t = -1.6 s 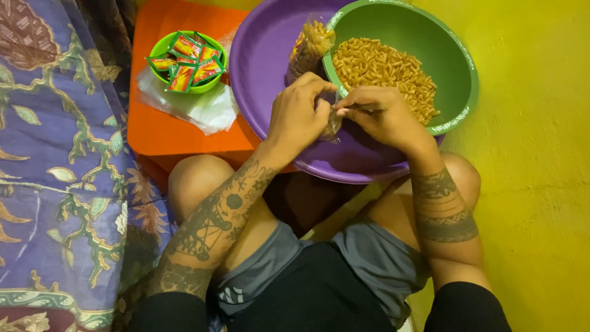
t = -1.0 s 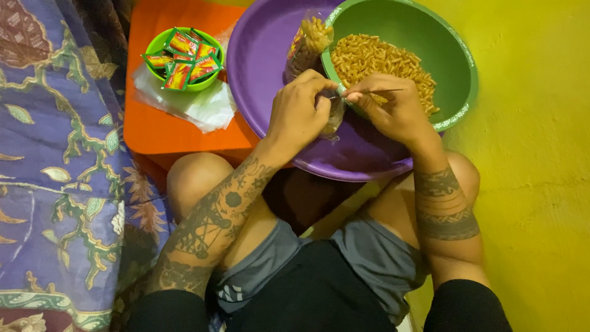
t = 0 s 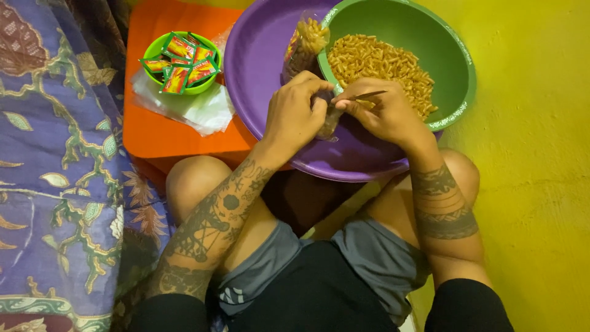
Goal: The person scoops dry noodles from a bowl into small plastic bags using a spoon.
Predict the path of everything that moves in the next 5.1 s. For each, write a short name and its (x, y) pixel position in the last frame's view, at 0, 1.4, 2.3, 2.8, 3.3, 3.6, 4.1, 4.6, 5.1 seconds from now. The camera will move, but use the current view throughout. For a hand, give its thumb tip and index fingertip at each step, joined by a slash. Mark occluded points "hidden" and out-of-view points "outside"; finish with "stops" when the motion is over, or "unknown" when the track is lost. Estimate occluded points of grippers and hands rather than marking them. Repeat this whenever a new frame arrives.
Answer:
clear plastic bag partly filled with noodles: (329, 119) (329, 120) (329, 120) (331, 122) (351, 119) (356, 119) (355, 107) (336, 76) (328, 71)
metal spoon: (348, 99) (349, 100) (350, 97) (356, 95) (409, 75) (409, 71) (414, 69) (452, 42) (413, 71)
left hand: (315, 102)/(332, 92) (314, 103)/(330, 93) (316, 102)/(332, 92) (319, 100)/(330, 86) (349, 125)/(365, 79) (349, 166)/(357, 122) (356, 151)/(352, 119) (339, 113)/(325, 87) (334, 104)/(318, 78)
right hand: (339, 102)/(337, 104) (339, 106)/(336, 102) (339, 101)/(334, 97) (343, 100)/(340, 101) (384, 83)/(375, 81) (390, 79)/(380, 81) (398, 75)/(384, 74) (457, 35)/(436, 37) (408, 70)/(408, 68)

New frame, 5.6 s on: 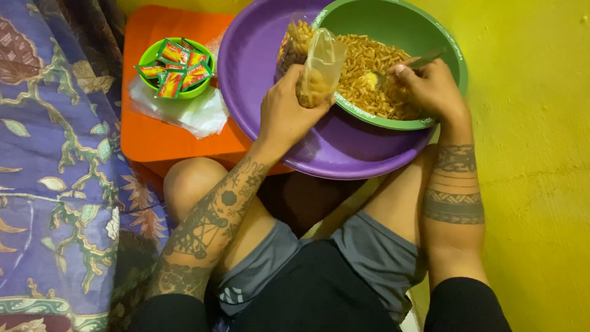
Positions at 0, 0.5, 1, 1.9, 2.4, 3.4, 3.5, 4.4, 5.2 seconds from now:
clear plastic bag partly filled with noodles: (322, 69) (322, 72) (326, 78) (333, 95) (334, 93) (337, 91) (337, 89) (335, 90) (332, 93)
metal spoon: (403, 67) (410, 62) (427, 52) (379, 70) (372, 81) (390, 75) (385, 78) (391, 73) (369, 86)
left hand: (329, 102)/(314, 80) (329, 105)/(312, 86) (326, 111)/(313, 90) (333, 123)/(320, 103) (345, 127)/(330, 97) (343, 120)/(329, 94) stops
right hand: (399, 69)/(395, 74) (407, 60)/(397, 69) (425, 46)/(410, 54) (366, 72)/(360, 78) (360, 82)/(353, 80) (376, 77)/(371, 72) (372, 80)/(366, 78) (381, 71)/(371, 71) (358, 89)/(349, 89)

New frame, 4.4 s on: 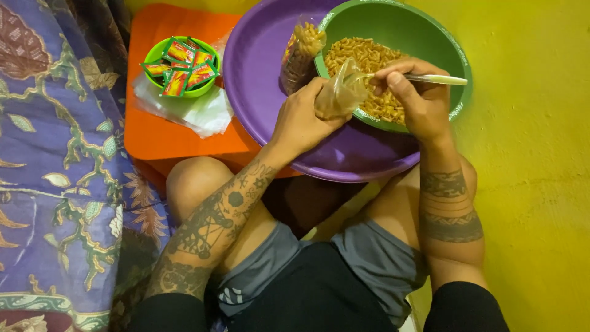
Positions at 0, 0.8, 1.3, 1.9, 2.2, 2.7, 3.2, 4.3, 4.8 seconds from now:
clear plastic bag partly filled with noodles: (341, 92) (337, 95) (337, 96) (337, 95) (337, 95) (335, 92) (338, 95) (336, 98) (338, 112)
metal spoon: (398, 77) (375, 90) (377, 86) (381, 88) (384, 86) (380, 89) (389, 83) (369, 97) (387, 102)
left hand: (350, 118)/(335, 93) (347, 120)/(333, 96) (347, 119)/(335, 93) (346, 116)/(321, 73) (346, 118)/(328, 84) (349, 115)/(329, 66) (350, 125)/(339, 89) (350, 122)/(337, 86) (347, 143)/(333, 118)
right hand: (388, 75)/(378, 75) (364, 92)/(355, 92) (364, 87)/(355, 91) (367, 87)/(359, 87) (368, 83)/(359, 85) (364, 90)/(356, 90) (374, 84)/(364, 84) (354, 110)/(351, 98) (350, 111)/(351, 107)

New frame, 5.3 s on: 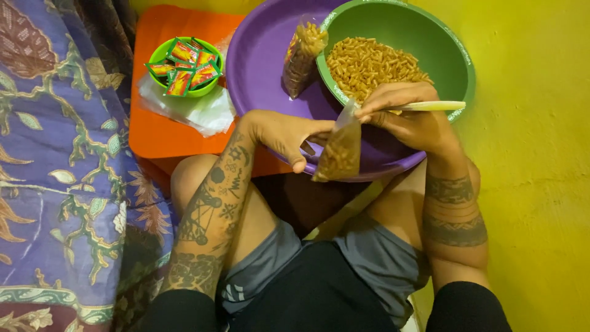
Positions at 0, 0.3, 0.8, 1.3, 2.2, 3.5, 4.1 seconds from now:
clear plastic bag partly filled with noodles: (340, 146) (337, 139) (339, 138) (323, 122) (325, 122) (326, 121) (314, 105)
metal spoon: (404, 107) (399, 108) (399, 105) (379, 109) (376, 108) (429, 59) (415, 77)
left hand: (296, 176)/(349, 131) (332, 125)/(350, 89) (334, 102)/(335, 100) (325, 91)/(322, 92) (329, 95)/(329, 91) (311, 95)/(327, 81) (296, 87)/(311, 81)
right hand: (358, 120)/(359, 117) (354, 116)/(357, 114) (356, 107)/(359, 108) (348, 113)/(346, 112) (344, 114)/(342, 110) (426, 49)/(408, 56) (413, 75)/(418, 87)

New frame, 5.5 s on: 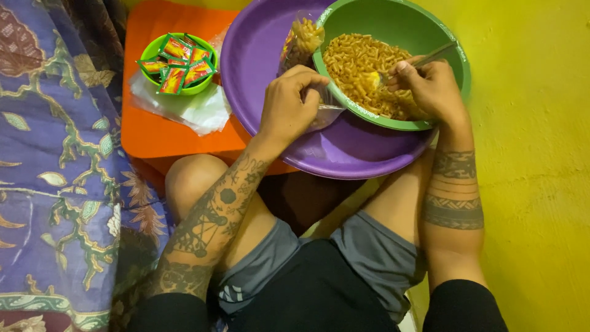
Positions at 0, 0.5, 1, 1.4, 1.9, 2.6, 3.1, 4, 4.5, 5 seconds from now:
clear plastic bag partly filled with noodles: (324, 113) (327, 116) (328, 117) (331, 114) (330, 119) (328, 125) stops
metal spoon: (412, 64) (407, 66) (410, 64) (416, 60) (385, 76) (347, 105) (348, 103) (356, 97) (352, 99) (351, 100)
left hand: (309, 92)/(326, 83) (318, 104)/(332, 82) (317, 102)/(333, 82) (323, 107)/(336, 81) (328, 109)/(337, 82) (319, 102)/(341, 88) (324, 102)/(340, 85) (317, 100)/(334, 87) stops
right hand: (401, 65)/(394, 74) (399, 65)/(392, 74) (403, 59)/(395, 67) (409, 54)/(400, 65) (377, 72)/(373, 81) (342, 110)/(332, 102) (342, 107)/(335, 104) (343, 101)/(337, 99) (343, 102)/(338, 102) (338, 106)/(334, 106)

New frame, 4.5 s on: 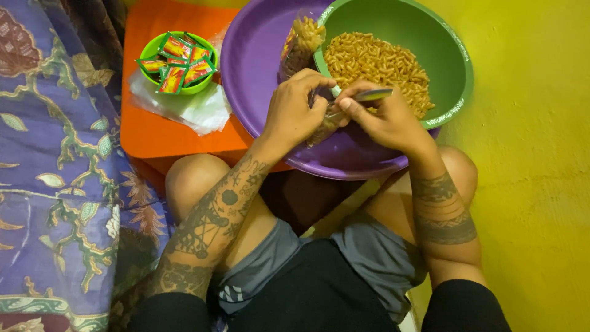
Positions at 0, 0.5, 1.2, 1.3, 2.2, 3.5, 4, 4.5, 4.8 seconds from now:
clear plastic bag partly filled with noodles: (326, 124) (327, 124) (332, 122) (330, 124) (329, 125) (333, 122) (332, 124) (333, 124) (324, 143)
left hand: (318, 100)/(333, 88) (317, 101)/(333, 87) (318, 103)/(336, 84) (319, 103)/(337, 85) (318, 105)/(336, 87) (321, 107)/(339, 85) (320, 105)/(338, 83) (330, 102)/(324, 99) (327, 118)/(317, 114)
right hand: (344, 102)/(338, 102) (338, 106)/(334, 106) (346, 96)/(337, 95) (343, 99)/(334, 96) (340, 104)/(336, 106) (346, 95)/(336, 98) (341, 101)/(334, 102) (340, 94)/(332, 98) (332, 111)/(325, 115)

